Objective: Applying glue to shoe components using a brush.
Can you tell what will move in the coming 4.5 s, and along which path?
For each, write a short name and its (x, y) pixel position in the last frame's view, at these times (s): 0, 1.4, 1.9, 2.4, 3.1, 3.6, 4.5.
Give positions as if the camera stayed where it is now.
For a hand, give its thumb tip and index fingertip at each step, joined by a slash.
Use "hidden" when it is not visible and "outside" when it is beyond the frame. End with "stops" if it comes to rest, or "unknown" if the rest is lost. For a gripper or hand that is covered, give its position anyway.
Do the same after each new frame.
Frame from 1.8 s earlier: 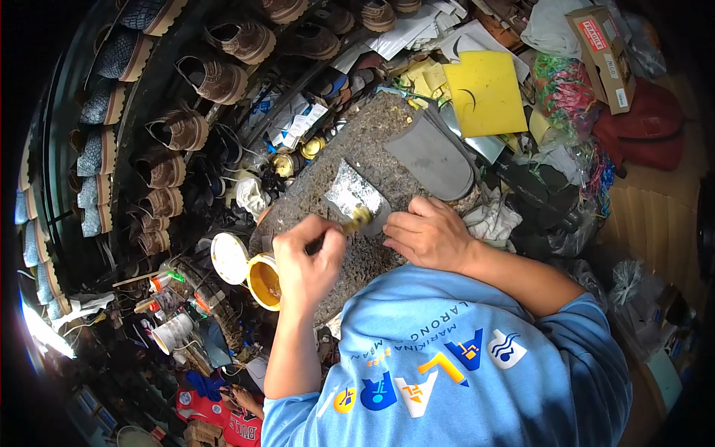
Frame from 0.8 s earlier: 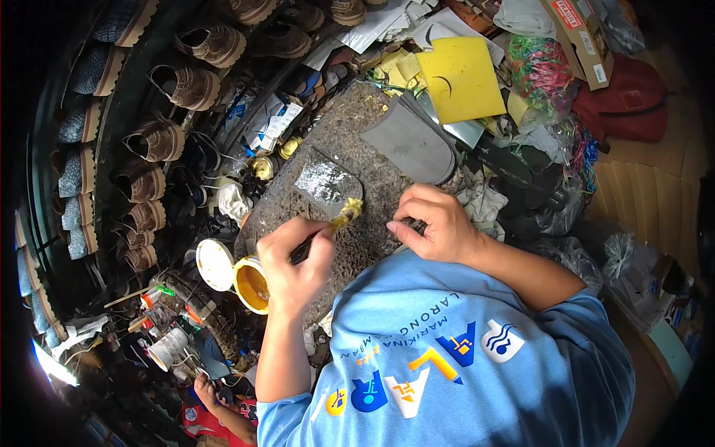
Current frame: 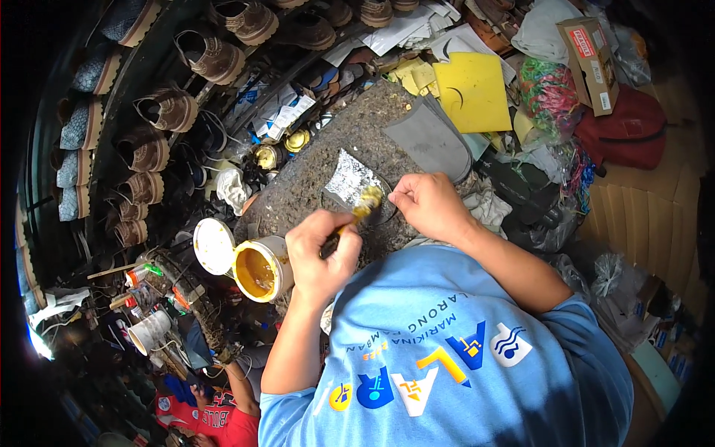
yellow-handled glue brush: (352, 217) (306, 210) (311, 205) (326, 179) (198, 243) (222, 314) (228, 304)
gray rounded heel pad: (359, 186) (361, 189) (361, 189) (368, 196) (357, 175) (67, 92) (76, 74)
left hand: (346, 228)/(347, 221) (304, 219)/(306, 212) (313, 214)/(313, 208) (330, 183)/(330, 174) (197, 262)/(192, 255) (222, 328)/(220, 320) (226, 324)/(229, 317)
right hand: (393, 195)/(397, 198) (391, 196)/(397, 196) (397, 197)/(405, 198) (398, 198)/(406, 199) (407, 161)/(401, 161) unknown

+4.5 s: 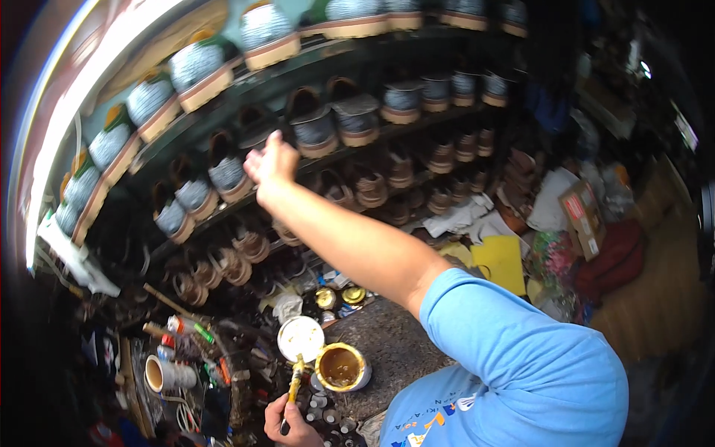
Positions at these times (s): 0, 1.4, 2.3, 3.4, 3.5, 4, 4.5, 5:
yellow-handled glue brush: (294, 388) hidden (310, 369) (225, 350) (302, 338) (427, 338) (438, 336) (421, 323)
gray rounded heel pad: hidden (460, 298) (435, 332) (422, 329) (421, 330) (421, 329) (419, 327) (426, 328)
left hand: (286, 403)/(287, 400) (303, 358)/(301, 359) (302, 363)/(301, 369) (190, 371)/(223, 361) (251, 361)/(267, 340) (426, 341)/(426, 338) (438, 336)/(434, 339) (421, 319)/(416, 323)
right hand: (277, 130)/(264, 146) (463, 308)/(470, 285) (447, 318)/(443, 313) (446, 352)/(446, 341) (447, 354)/(446, 343) stops

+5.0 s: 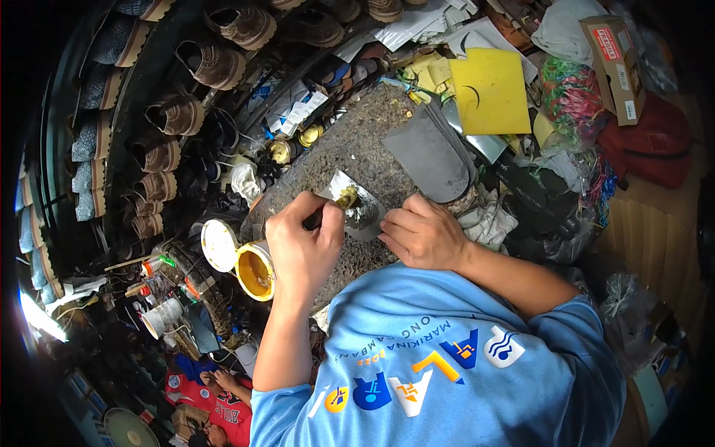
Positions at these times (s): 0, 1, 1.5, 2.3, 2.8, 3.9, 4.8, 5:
yellow-handled glue brush: (332, 208) (319, 234) (315, 234) (351, 228) (347, 229) (327, 251) (295, 228) (312, 242)
left hand: (329, 203)/(326, 207) (310, 232)/(312, 233) (305, 229)/(310, 235) (347, 233)/(350, 229) (345, 234)/(344, 235) (326, 259)/(329, 250) (293, 238)/(295, 228) (310, 251)/(313, 244)
right hand: (388, 240)/(387, 228) (390, 240)/(391, 229) (390, 238)/(392, 227) (397, 240)/(410, 236) (401, 241)/(420, 239) (402, 217)/(403, 215) stops

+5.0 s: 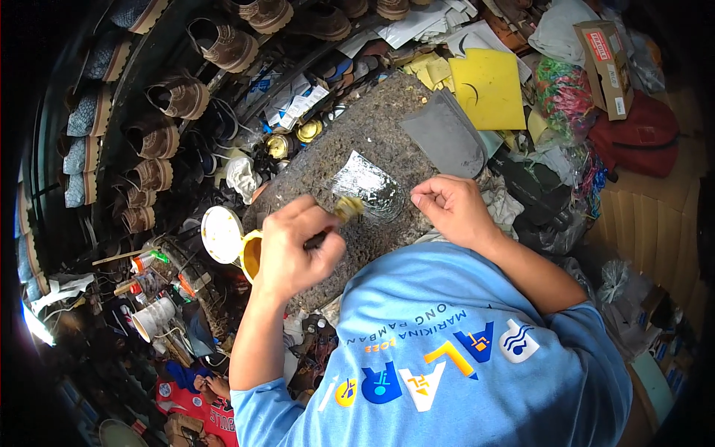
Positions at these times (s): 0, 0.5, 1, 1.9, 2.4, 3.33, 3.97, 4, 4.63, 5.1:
yellow-handled glue brush: (331, 222) (298, 192) (304, 196) (343, 205) (275, 267) (243, 283) (247, 280) (247, 280) (250, 293) (251, 307)
gray rounded heel pad: (368, 187) (368, 187) (368, 187) (368, 187) (368, 187) (377, 180) (379, 180) (379, 180) (338, 168) (80, 135)
left hand: (328, 233)/(332, 225) (299, 198)/(300, 194) (292, 196)/(296, 196) (343, 212)/(343, 210) (273, 291)/(268, 281) (237, 313)/(235, 302) (243, 308)/(239, 297) (243, 308)/(239, 297) (252, 311)/(248, 303) (256, 322)/(251, 315)
right hand: (415, 197)/(416, 197) (417, 199)/(418, 199) (417, 199)/(418, 199) (417, 207)/(409, 181) (416, 213)/(405, 175) (418, 188)/(412, 166) (417, 187)/(422, 182) (418, 187)/(424, 184) (381, 152)/(365, 153) (87, 109)/(75, 124)

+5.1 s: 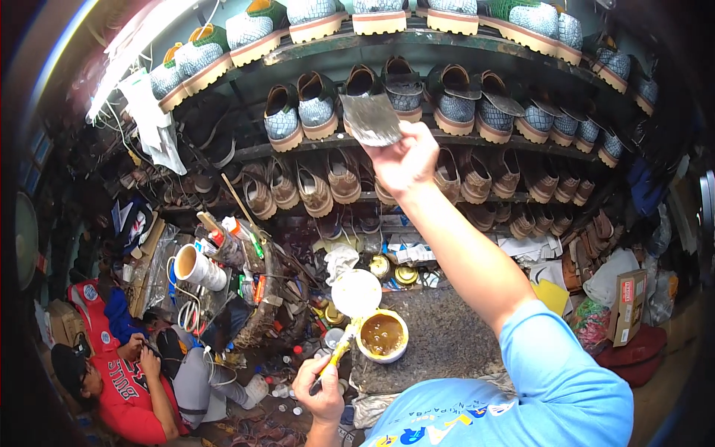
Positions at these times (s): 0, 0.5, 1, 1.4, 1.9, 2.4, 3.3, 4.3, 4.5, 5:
yellow-handled glue brush: (337, 354) (330, 351) (335, 356) (336, 341) (320, 317) (327, 350) (465, 342) (476, 314) (477, 324) (475, 297)
gray rounded heel pad: (371, 117) (357, 92) (361, 95) hidden hidden hidden hidden hidden hidden hidden
gray rounded heel pad: hidden hidden hidden hidden (522, 328) (524, 325) (477, 329) stops
left hand: (330, 367)/(328, 359) (320, 366)/(318, 360) (323, 370)/(321, 362) (321, 340)/(326, 343) (288, 303)/(300, 314) (296, 321)/(311, 339) (465, 343)/(464, 340) (478, 314)/(472, 314) (480, 321)/(473, 321) (479, 300)/(471, 296)
right hand: (403, 121)/(383, 111) (376, 87)/(375, 88) (394, 90)/(381, 95) (464, 259)/(464, 246) (517, 340)/(537, 319) (535, 326)/(540, 312) (476, 368)/(483, 357) (476, 369)/(480, 360) stops

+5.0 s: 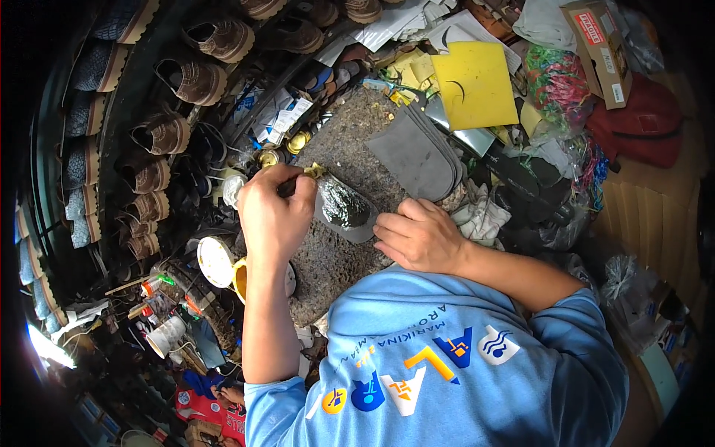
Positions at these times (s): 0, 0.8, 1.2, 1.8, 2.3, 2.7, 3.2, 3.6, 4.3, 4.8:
yellow-handled glue brush: (299, 179) (309, 224) (315, 236) (313, 254) (313, 239) (318, 224) (350, 245) (342, 245) (346, 239) (341, 263)
left hand: (302, 183)/(298, 178) (306, 226)/(304, 224) (311, 245)/(312, 240) (314, 261)/(316, 256) (309, 247)/(311, 238) (322, 233)/(324, 223) (349, 250)/(350, 242) (341, 254)/(341, 247) (342, 249)/(343, 240) (335, 275)/(341, 266)
right hand: (385, 247)/(382, 233) (387, 247)/(385, 233) (388, 245)/(385, 230) (388, 246)/(387, 232) (386, 248)/(382, 233) (389, 246)/(393, 236) (399, 242)/(418, 233) (403, 232)/(419, 228) (401, 230)/(411, 225) (403, 226)/(413, 223)

